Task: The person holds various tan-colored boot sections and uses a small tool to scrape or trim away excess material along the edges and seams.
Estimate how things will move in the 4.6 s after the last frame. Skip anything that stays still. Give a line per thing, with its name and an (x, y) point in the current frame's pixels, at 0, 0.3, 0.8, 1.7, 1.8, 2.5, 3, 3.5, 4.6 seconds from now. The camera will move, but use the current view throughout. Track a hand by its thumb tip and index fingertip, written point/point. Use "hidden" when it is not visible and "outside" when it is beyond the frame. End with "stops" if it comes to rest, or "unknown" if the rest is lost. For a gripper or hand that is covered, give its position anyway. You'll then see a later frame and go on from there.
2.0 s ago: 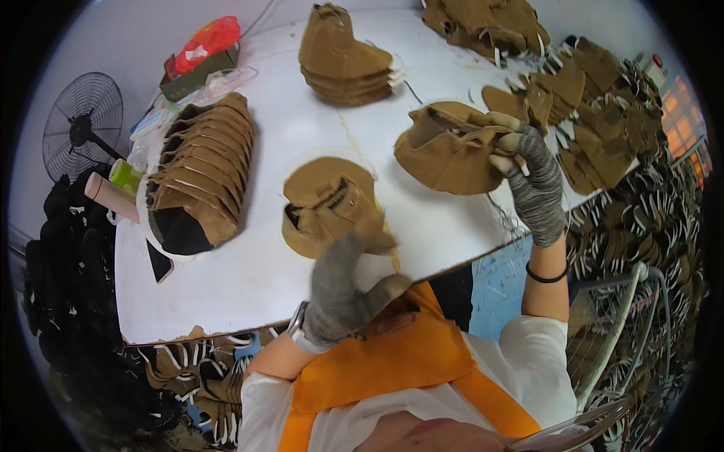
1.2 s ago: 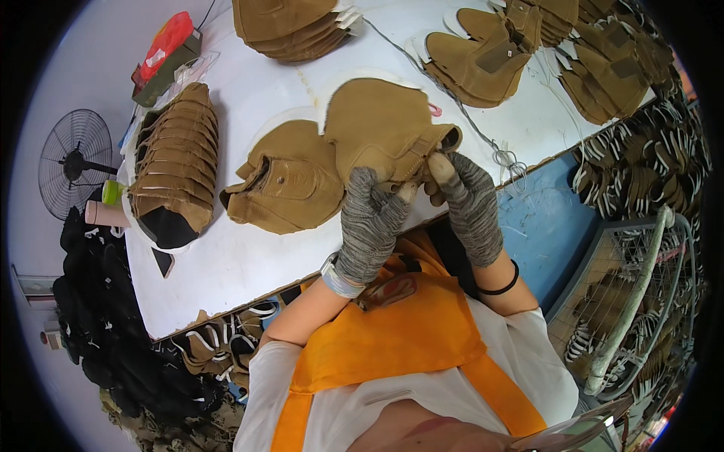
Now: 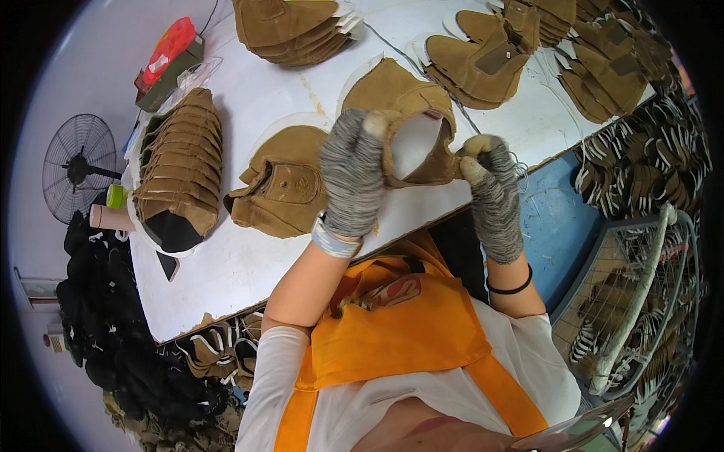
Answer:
tan boot upper: (402, 122) (410, 135) (407, 136) (408, 132) (401, 133) (413, 129) (249, 180) (272, 176) (271, 186)
left hand: (381, 120)/(391, 126) (422, 149)/(418, 144) (435, 207)/(384, 150) (330, 142)/(359, 137) (332, 146)/(356, 142) (327, 140)/(370, 126) (194, 215)/(207, 187) (221, 212)/(231, 194) (284, 237)/(252, 169)
right hand: (465, 160)/(462, 148) (457, 169)/(462, 135) (514, 140)/(499, 120) (424, 254)/(437, 181) (412, 267)/(423, 190) (492, 127)/(475, 115) (293, 129)/(292, 139) (314, 144)/(316, 153) (289, 154)/(280, 138)

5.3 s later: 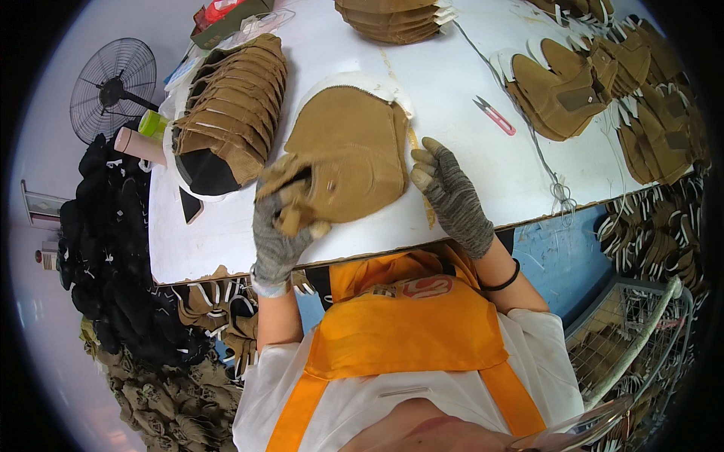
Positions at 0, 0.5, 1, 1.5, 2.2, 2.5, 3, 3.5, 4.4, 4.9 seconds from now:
tan boot upper: (342, 153) (346, 157) (352, 156) (349, 159) (317, 135) stops
tan boot upper: (362, 169) (364, 145) (363, 158) (360, 160) hidden hidden hidden hidden hidden hidden
tan boot upper: outside outside outside outside outside outside outside outside (441, 84) (442, 89)
left hand: (333, 224)/(296, 181) (316, 239)/(289, 192) (342, 242)/(323, 230) (339, 238)/(305, 219) (332, 187)/(290, 171) (325, 145)/(289, 125) (323, 147)/(287, 132) (355, 186)/(293, 154) (425, 121)/(434, 90) (387, 105)/(419, 93)
right hand: (413, 173)/(423, 144) (395, 209)/(399, 121) (403, 185)/(405, 130) (399, 183)/(406, 129) (372, 145)/(381, 115) (391, 6)/outside outside outside (519, 144)/(509, 142) (493, 169)/(475, 150)

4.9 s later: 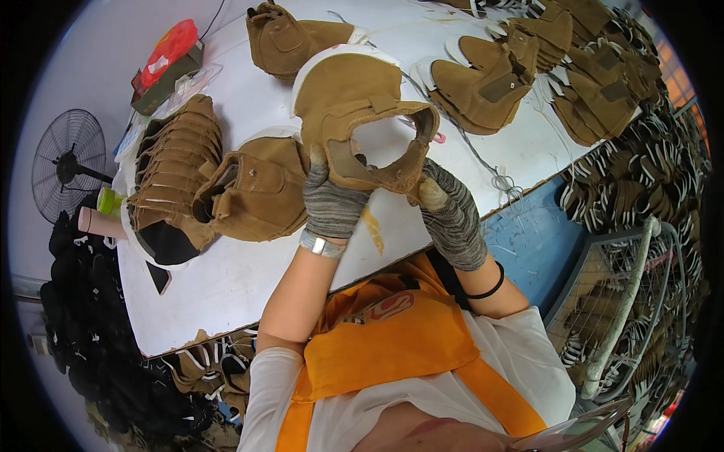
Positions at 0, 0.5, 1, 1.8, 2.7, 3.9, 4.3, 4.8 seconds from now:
tan boot upper: (362, 119) (365, 123) (361, 123) (367, 122) (383, 128) (407, 138) (397, 159) (389, 178)
left hand: (312, 148)/(340, 130) (326, 143)/(364, 126) (343, 156)/(361, 122) (342, 152)/(365, 127) (327, 151)/(365, 132) (343, 164)/(381, 120) (392, 190)/(368, 142) (400, 222)/(366, 174)
right hand: (422, 186)/(403, 171) (452, 168)/(457, 141) (423, 172)/(423, 158) (516, 178)/(514, 162) (443, 168)/(431, 147) (447, 202)/(442, 126) (446, 198)/(426, 145) (407, 174)/(385, 161)

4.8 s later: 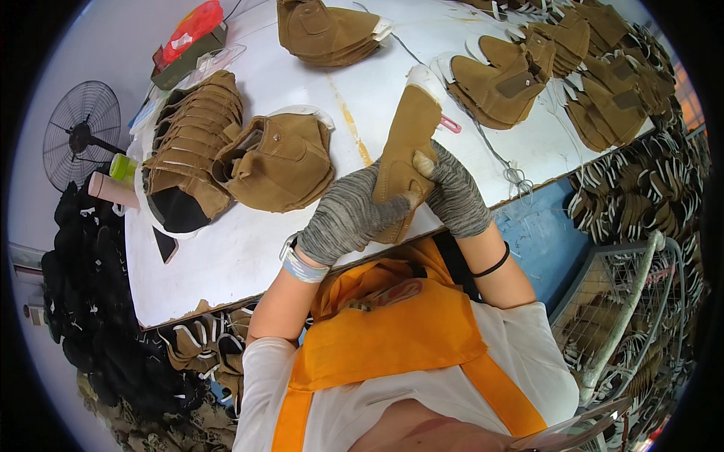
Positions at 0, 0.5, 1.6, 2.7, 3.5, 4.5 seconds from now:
tan boot upper: (407, 153) (407, 177) (403, 194) (399, 142) (442, 148) (316, 130)
left hand: (413, 199)/(383, 154) (405, 199)/(388, 189) (403, 186)/(382, 178) (386, 165)/(377, 152) (390, 190)/(373, 145) (287, 244)/(271, 148)
right hand: (423, 153)/(402, 142) (423, 156)/(426, 135) (415, 167)/(413, 152) (520, 177)/(526, 179) (491, 143)/(455, 123) (366, 154)/(358, 125)

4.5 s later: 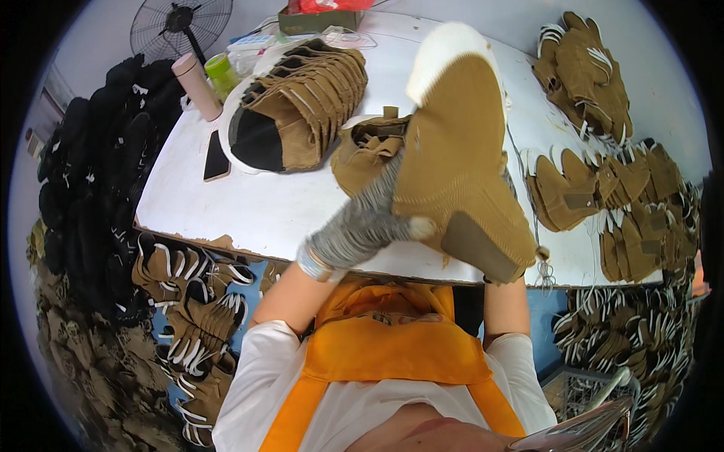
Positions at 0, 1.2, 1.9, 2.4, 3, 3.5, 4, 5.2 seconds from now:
tan boot upper: (462, 158) (425, 163) (399, 143) (394, 143) (396, 144) (387, 141) stops
tan boot upper: (463, 75) (463, 75) (463, 75) (461, 70) (525, 40) (537, 190) (486, 175) (478, 197)
left hand: (435, 230)/(427, 149) (440, 148)/(434, 95) (401, 147)/(374, 93) (399, 172)/(364, 121) (396, 172)/(360, 121) (470, 167)/(479, 183) (481, 194)/(488, 175) (465, 188)/(470, 177)
right hand: (479, 197)/(478, 173) (466, 107)/(451, 94) (434, 94)/(423, 87) (469, 66)/(480, 49) (555, 47)/(562, 35) (579, 207)/(585, 194) (561, 232)/(565, 220) (546, 243)/(543, 240)

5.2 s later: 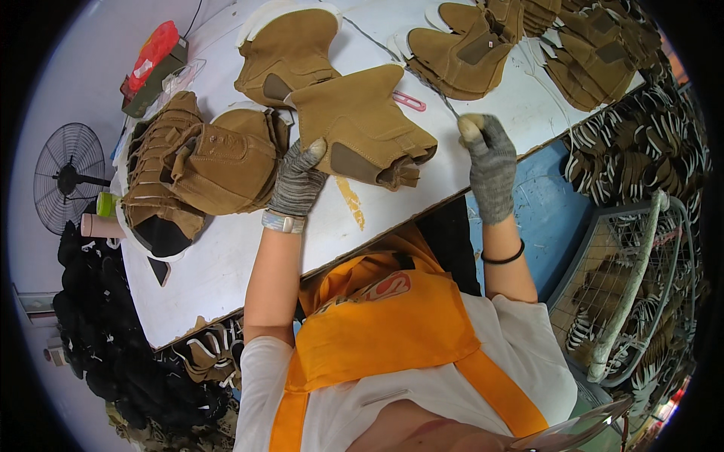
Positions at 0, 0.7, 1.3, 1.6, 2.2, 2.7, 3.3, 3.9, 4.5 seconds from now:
tan boot upper: (362, 127) (360, 133) (376, 143) (364, 149) (374, 163) (376, 162) (363, 152) (364, 143) (369, 140)
pink thread snips: (408, 101) (464, 82) (466, 120) (433, 129) (421, 111) (403, 204) (378, 202) (402, 171) (391, 180)
left hand: (319, 141)/(332, 118) (312, 136)/(332, 119) (318, 147)/(314, 129) (372, 183)/(388, 182) (369, 228)/(378, 222) (371, 219)/(382, 203) (378, 215)/(381, 209) (387, 200)/(385, 201) (388, 200)/(392, 196)
right hand: (464, 125)/(462, 123) (473, 99)/(472, 87) (431, 110)/(425, 114) (391, 133)/(389, 128) (391, 115)/(386, 116) (412, 219)/(407, 177) (392, 209)/(375, 177) (410, 182)/(402, 156) (403, 192)/(393, 163)

